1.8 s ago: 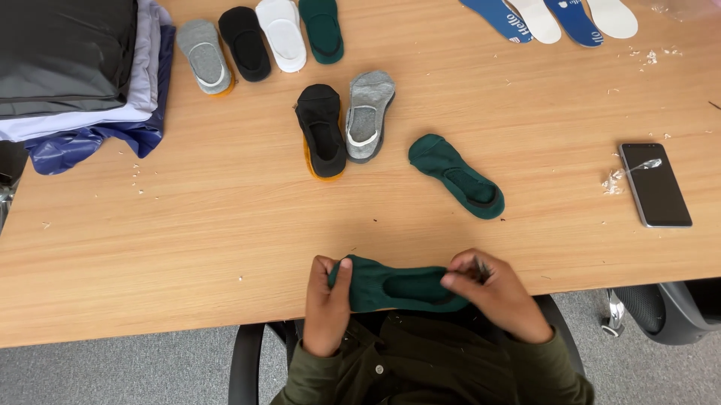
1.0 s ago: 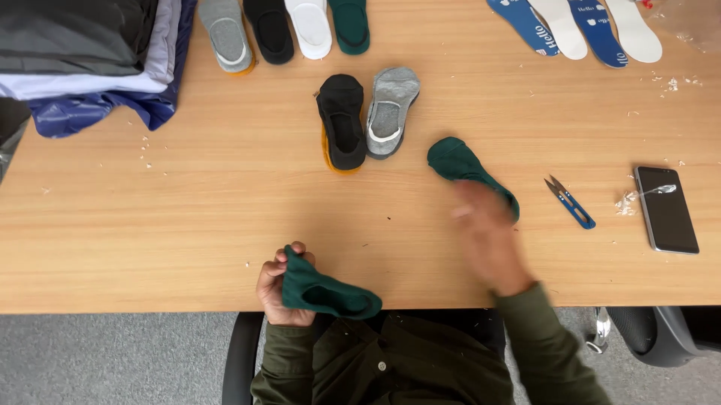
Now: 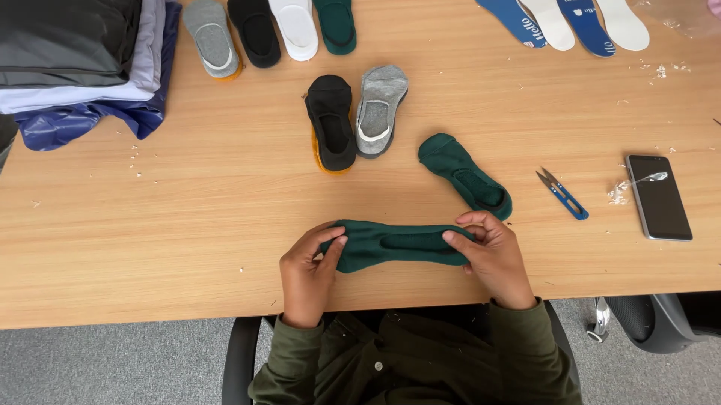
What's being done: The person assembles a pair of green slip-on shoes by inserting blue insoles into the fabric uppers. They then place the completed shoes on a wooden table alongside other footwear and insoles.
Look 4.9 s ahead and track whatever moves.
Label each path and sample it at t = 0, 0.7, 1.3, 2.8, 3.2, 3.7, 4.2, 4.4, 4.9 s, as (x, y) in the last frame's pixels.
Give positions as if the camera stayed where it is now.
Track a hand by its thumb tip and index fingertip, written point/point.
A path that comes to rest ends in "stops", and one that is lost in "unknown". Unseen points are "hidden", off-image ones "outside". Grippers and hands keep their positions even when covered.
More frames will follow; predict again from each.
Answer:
green no-show sock: (397, 244) (379, 240) (379, 240) hidden hidden hidden hidden hidden hidden
green no-show sock: (465, 177) (465, 177) (418, 218) (402, 238) stops
blue Hello insole: (513, 18) (513, 18) (513, 18) (513, 18) (509, 12) (475, 55) (464, 53) (479, 53) (470, 78)
white insole: (550, 20) (550, 20) (550, 20) (550, 20) (543, 16) (506, 41) (535, 47) stops
left hand: (341, 240)/(343, 231) (390, 276)/(389, 238) (315, 253)/(325, 228) unknown
right hand: (448, 234)/(455, 224) (490, 188)/(491, 168) (431, 215)/(419, 209) (551, 27)/(566, 26) (540, 32)/(570, 28) (509, 65)/(525, 53) (482, 78)/(482, 59) (481, 76)/(492, 59) (485, 99)/(467, 64)

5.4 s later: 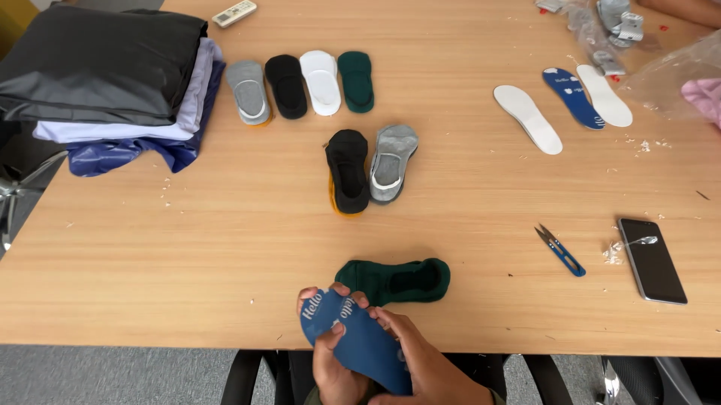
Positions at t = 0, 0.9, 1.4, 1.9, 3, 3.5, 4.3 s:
green no-show sock: hidden hidden hidden (476, 267) (458, 247) stops
green no-show sock: (394, 281) (389, 281) (404, 289) (483, 239) (385, 289) (381, 282) (377, 280)
blue Hello insole: (360, 343) (413, 297) (457, 272) (573, 300) (422, 318) (408, 332) (406, 329)
left hand: (341, 321)/(317, 296) (392, 298)/(383, 285) (373, 271)/(372, 260) (469, 211)/(460, 210) (368, 274)/(369, 270) (365, 290)/(367, 286) (359, 292)/(361, 286)
right hand: (370, 395)/(374, 307) (422, 323)/(419, 288) (450, 308)/(466, 266) (555, 311)/(569, 277) (428, 347)/(425, 310) (414, 360)/(408, 324) (405, 358)/(409, 324)

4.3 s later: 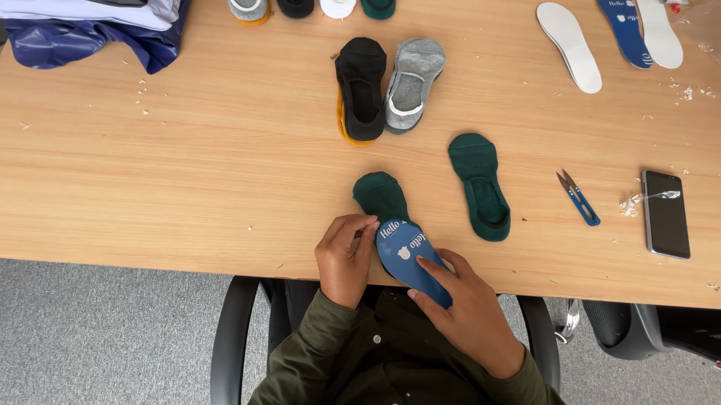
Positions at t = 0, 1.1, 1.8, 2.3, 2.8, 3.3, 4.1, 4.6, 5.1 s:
green no-show sock: (385, 214) (393, 207) (391, 226) (406, 244) (408, 257) (413, 260) (423, 282) (433, 273) (413, 280)
blue Hello insole: (417, 266) (424, 260) (417, 316) (427, 329) (421, 341) (419, 345) (436, 359) (438, 354) (425, 349)
left hand: (372, 226)/(374, 219) (391, 254)/(399, 264) (397, 270)/(399, 250) (409, 286)/(410, 261) (402, 301)/(412, 295) (401, 302)/(410, 299) (401, 345)/(404, 351) (411, 344)/(416, 345) (400, 305)/(402, 275)
right hand: (414, 294)/(419, 261) (408, 280)/(427, 245) (443, 264)/(437, 241) (443, 274)/(441, 273) (437, 312)/(436, 307) (447, 311)/(445, 306) (458, 326)/(464, 301) (453, 307)/(443, 283) (439, 310)/(448, 279)

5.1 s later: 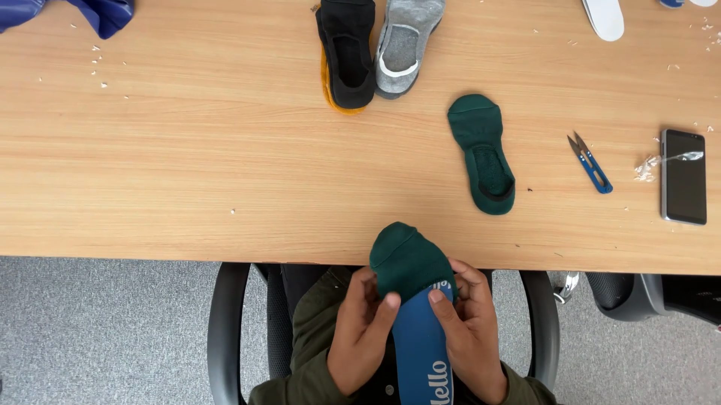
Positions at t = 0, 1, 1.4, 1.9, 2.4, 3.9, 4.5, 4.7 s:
green no-show sock: (410, 264) (406, 277) (416, 269) (398, 258) (411, 257) (388, 202) (379, 187) (396, 190)
blue Hello insole: (424, 337) (410, 337) (417, 330) (405, 312) (409, 303) (400, 239) (393, 221) (397, 224)
left hand: (395, 296)/(398, 260) (378, 252)/(401, 239) (413, 281)/(412, 241) (404, 280)/(389, 253) (390, 273)/(399, 242) (369, 187)/(371, 162) (357, 168)/(362, 157) (382, 163)/(386, 163)
right hand: (438, 294)/(448, 260) (439, 314)/(444, 307) (455, 301)/(456, 303) (431, 302)/(431, 298) (416, 292)/(406, 269) (431, 247)/(422, 256) (433, 248)/(418, 237) (431, 224)/(431, 189)

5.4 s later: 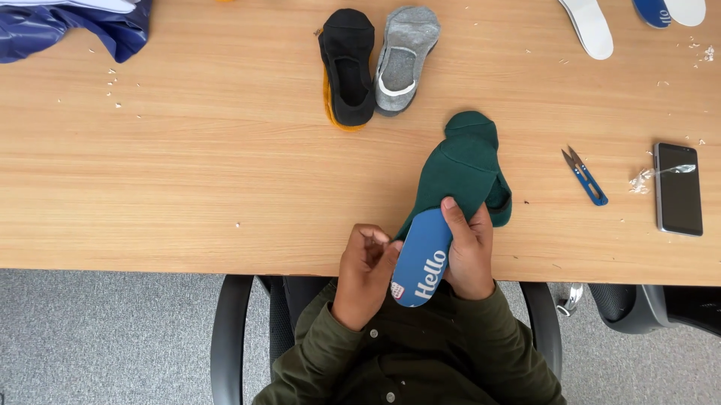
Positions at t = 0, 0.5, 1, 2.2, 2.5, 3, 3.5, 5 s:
green no-show sock: (447, 197) (424, 185) (414, 185) (414, 187) (409, 191) (415, 203) (409, 210) (409, 208)
blue Hello insole: (429, 231) (412, 220) (401, 215) (399, 214) (402, 210) (406, 218) (399, 223) (404, 218)
left hand: (396, 244)/(387, 247) (380, 242)/(381, 249) (374, 268)/(372, 267) (413, 274)/(408, 267) (414, 261)/(414, 259) (403, 256)/(400, 255) (392, 265)/(386, 246) (408, 237)/(406, 237)
right hand: (452, 193)/(450, 185) (424, 180)/(426, 178) (419, 182)/(465, 145) (419, 182)/(410, 173) (412, 185)/(407, 176) (436, 185)/(432, 167) (449, 192)/(448, 169) (567, 179)/(575, 178)

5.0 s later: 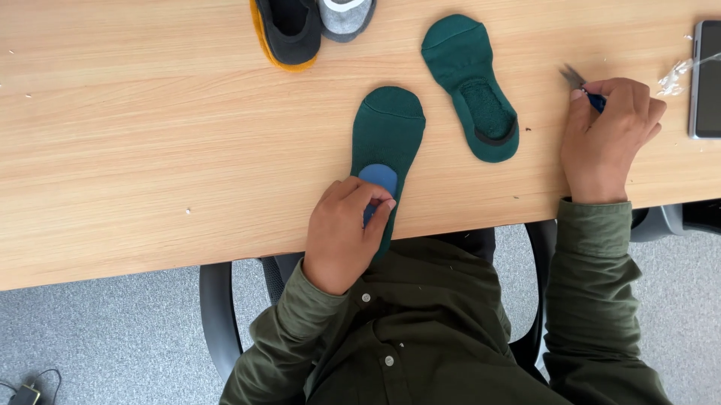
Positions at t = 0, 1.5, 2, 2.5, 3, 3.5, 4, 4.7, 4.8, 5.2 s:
blue thread snips: (588, 92) (433, 209) (415, 206) (492, 173) (581, 109) (592, 114) stops
left hand: (388, 202)/(386, 202) (390, 204)/(390, 205) (391, 202)/(389, 207) (329, 190)/(330, 195) (236, 221)/(246, 180) (404, 213)/(398, 197) (406, 208)/(401, 202) (396, 209)/(401, 202) (399, 215)/(403, 201) (406, 248)/(394, 207)
right hand: (582, 96)/(591, 93) (429, 218)/(428, 195) (416, 211)/(415, 198) (481, 174)/(486, 153) (578, 106)/(589, 89) (442, 183)/(421, 170) (427, 181)/(406, 173) (427, 182)/(404, 174) (428, 182)/(405, 175) (501, 108)/(538, 65)

